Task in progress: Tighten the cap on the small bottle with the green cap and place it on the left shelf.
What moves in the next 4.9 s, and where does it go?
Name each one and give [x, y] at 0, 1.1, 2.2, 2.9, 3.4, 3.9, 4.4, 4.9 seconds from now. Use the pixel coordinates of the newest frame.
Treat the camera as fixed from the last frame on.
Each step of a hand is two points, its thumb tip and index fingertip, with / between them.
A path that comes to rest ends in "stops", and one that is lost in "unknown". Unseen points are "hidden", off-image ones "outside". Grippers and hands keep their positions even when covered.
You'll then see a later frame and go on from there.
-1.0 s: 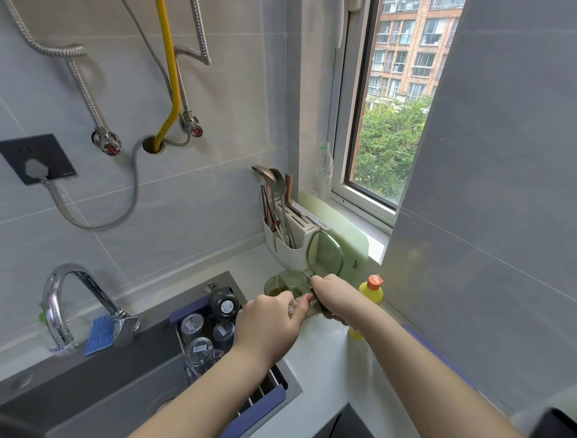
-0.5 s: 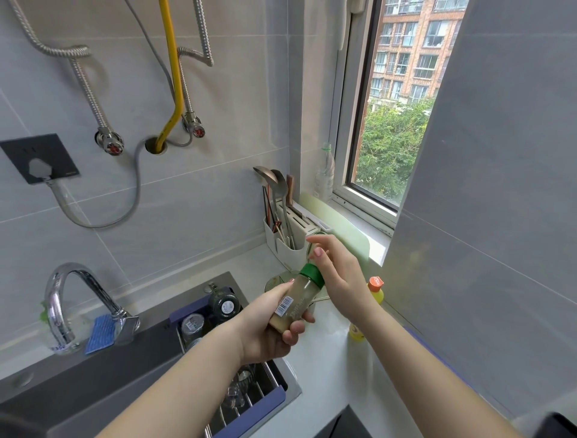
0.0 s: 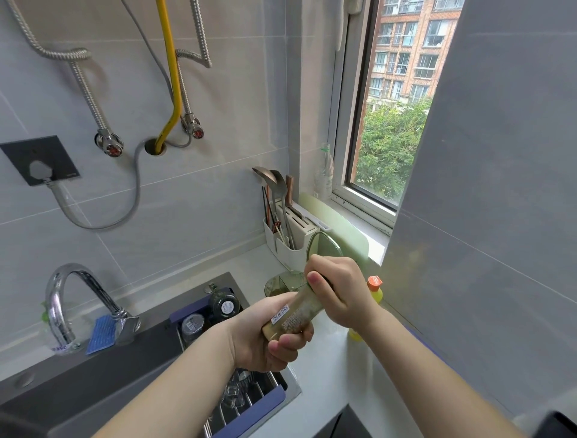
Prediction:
small spice bottle with green cap: [298, 311] [307, 305] [243, 270] outside outside outside outside outside
left hand: [312, 296]/[310, 338] [313, 291]/[287, 309] [224, 252]/[255, 271] outside outside outside outside outside
right hand: [311, 255]/[314, 278] [316, 278]/[322, 297] [288, 243]/[284, 265] [53, 270]/[59, 293] outside outside outside outside

